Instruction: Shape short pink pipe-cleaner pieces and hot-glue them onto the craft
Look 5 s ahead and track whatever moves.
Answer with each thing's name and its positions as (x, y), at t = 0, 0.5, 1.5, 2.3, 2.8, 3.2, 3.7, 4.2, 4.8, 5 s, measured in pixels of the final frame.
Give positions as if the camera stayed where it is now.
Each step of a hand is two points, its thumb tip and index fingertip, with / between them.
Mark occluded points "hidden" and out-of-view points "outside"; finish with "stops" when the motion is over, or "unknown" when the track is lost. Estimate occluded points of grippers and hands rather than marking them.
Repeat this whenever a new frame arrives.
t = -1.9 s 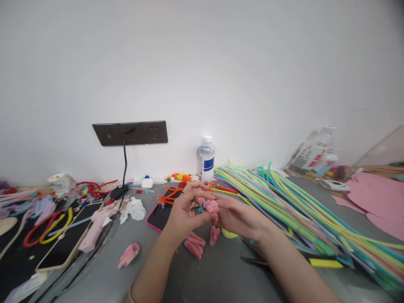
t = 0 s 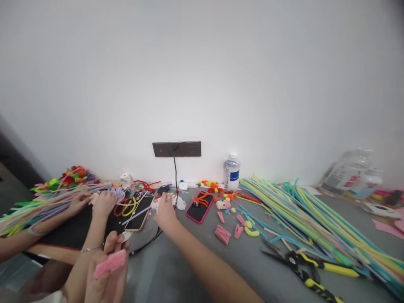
pink pipe-cleaner petal cluster: (110, 263) (120, 265) (208, 235) (210, 240) (209, 238) (209, 240) (212, 242) (212, 242) (207, 241) (208, 240)
pink hot glue gun: (159, 203) (171, 178) (271, 253) (268, 258) (269, 260) (270, 258) (270, 262) (273, 264) stops
left hand: (107, 268)/(106, 260) (115, 266)/(113, 264) (210, 237)/(206, 231) (217, 246)/(211, 237) (212, 240)/(208, 236) (213, 242)/(208, 237) (218, 246)/(213, 239) (215, 245)/(210, 239) (208, 246)/(205, 238) (209, 243)/(205, 238)
right hand: (156, 217)/(163, 194) (167, 181)/(169, 174) (274, 265)/(254, 279) (269, 269)/(257, 287) (269, 270)/(258, 288) (271, 271)/(256, 289) (271, 276)/(257, 295) (275, 278)/(263, 298) (273, 278)/outside (273, 281)/outside

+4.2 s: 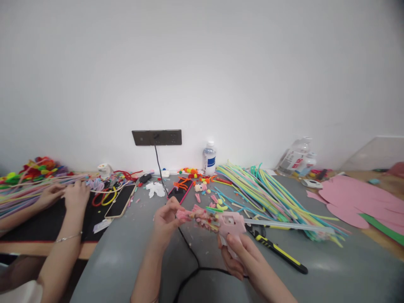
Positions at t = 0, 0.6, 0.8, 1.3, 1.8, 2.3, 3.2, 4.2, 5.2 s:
pink pipe-cleaner petal cluster: (184, 215) (180, 215) (181, 214) (182, 216) (158, 219) (112, 280) (187, 202) (197, 179) (197, 181)
pink hot glue gun: (229, 225) (229, 225) (229, 225) (227, 226) (224, 212) (138, 194) (138, 202) stops
folded pink pipe-cleaner piece: (210, 208) (210, 208) (210, 208) (210, 208) (210, 208) (210, 208) (213, 205) (209, 171) (214, 170)
left hand: (186, 216)/(183, 214) (180, 218)/(179, 213) (181, 216)/(179, 213) (184, 217)/(181, 214) (158, 222)/(157, 217) (105, 285)/(108, 276) (189, 203)/(185, 200) (197, 178)/(195, 178) (197, 182)/(195, 183)
right hand: (228, 233)/(220, 251) (226, 233)/(225, 254) (226, 235)/(224, 257) (225, 235)/(223, 256) (219, 217)/(218, 236) (143, 203)/(141, 191) (212, 198)/(211, 198) (208, 175)/(206, 177) (215, 175)/(215, 179)

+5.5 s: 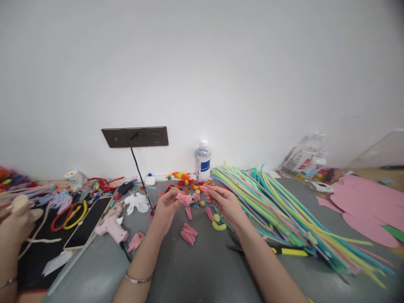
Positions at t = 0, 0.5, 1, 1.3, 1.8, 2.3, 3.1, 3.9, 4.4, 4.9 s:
pink pipe-cleaner petal cluster: (184, 199) (183, 199) (184, 199) (184, 199) (190, 207) (193, 213) (187, 201) (189, 205) (187, 200) (186, 201)
folded pink pipe-cleaner piece: (205, 189) (210, 198) (209, 201) (211, 189) (198, 194) (193, 197) (194, 198) (192, 204) (189, 200) (187, 201)
left hand: (185, 200)/(182, 199) (184, 200)/(182, 198) (185, 200)/(182, 199) (186, 200)/(183, 200) (191, 209)/(190, 205) (195, 217)/(195, 211) (189, 205)/(185, 199) (191, 207)/(188, 202) (187, 201)/(185, 198) (190, 204)/(185, 203)
right hand: (208, 190)/(203, 188) (209, 196)/(214, 199) (211, 199)/(214, 204) (212, 188)/(210, 192) (203, 194)/(205, 196) (197, 201)/(200, 205) (199, 197)/(202, 203) (193, 204)/(199, 208) (201, 196)/(202, 196) (193, 204)/(192, 206)

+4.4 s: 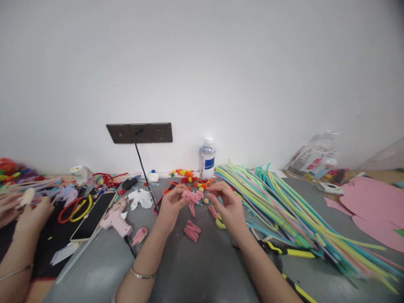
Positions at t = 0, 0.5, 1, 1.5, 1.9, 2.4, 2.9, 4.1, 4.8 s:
left hand: (191, 198)/(189, 195) (194, 202)/(189, 200) (196, 204)/(191, 202) (197, 204)/(191, 203) (192, 197)/(187, 197) (197, 201)/(187, 203) (200, 203)/(192, 200) (192, 200)/(190, 197) (191, 200)/(191, 196)
right hand: (206, 193)/(207, 194) (197, 201)/(196, 203) (197, 201)/(197, 206) (196, 201)/(197, 207) (193, 205)/(192, 199) (190, 209)/(192, 201) (197, 206)/(195, 201) (201, 201)/(200, 197) (199, 202)/(198, 200)

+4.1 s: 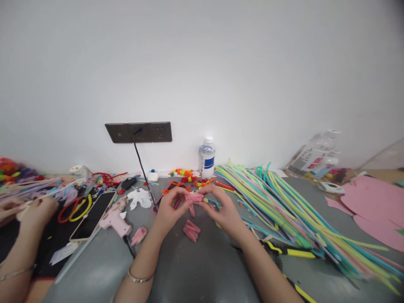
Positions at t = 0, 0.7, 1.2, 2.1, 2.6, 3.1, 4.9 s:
pink pipe-cleaner petal cluster: (194, 198) (194, 199) (195, 199) (204, 186) (202, 187) (204, 187) (214, 180)
pink pipe-cleaner flower bud: (139, 236) (139, 236) (139, 236) (139, 236) (139, 236) (139, 236) (175, 188)
left hand: (191, 200)/(189, 197) (191, 200)/(191, 196) (129, 223)/(134, 224) (197, 185)/(194, 183) (188, 186)/(186, 190) (115, 202)/(109, 217) (167, 187)/(165, 172)
right hand: (200, 201)/(199, 197) (198, 202)/(197, 200) (199, 201)/(198, 201) (210, 188)/(206, 183) (207, 187)/(202, 184) (208, 188)/(204, 185) (219, 181)/(213, 178)

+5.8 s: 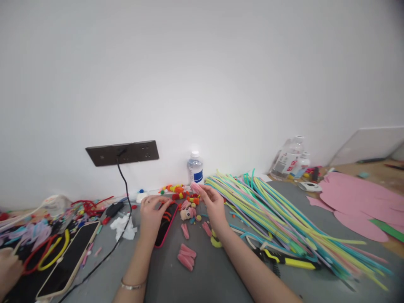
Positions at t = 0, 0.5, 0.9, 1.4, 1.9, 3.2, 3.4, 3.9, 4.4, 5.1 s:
pink pipe-cleaner petal cluster: (196, 188) (186, 200) (186, 200) (187, 200) (187, 199) (182, 207) stops
left hand: (169, 199)/(168, 204) (176, 203)/(176, 207) (176, 203)/(177, 206) (163, 196)/(169, 206) (178, 203)/(177, 204) (183, 209)/(182, 203) (183, 210)/(182, 205) (184, 209)/(182, 198) (183, 208)/(182, 204) (181, 207)/(181, 208)
right hand: (200, 189)/(198, 188) (190, 201)/(188, 199) (190, 203)/(189, 198) (191, 201)/(190, 196) (191, 200)/(190, 197) (187, 208)/(185, 205) stops

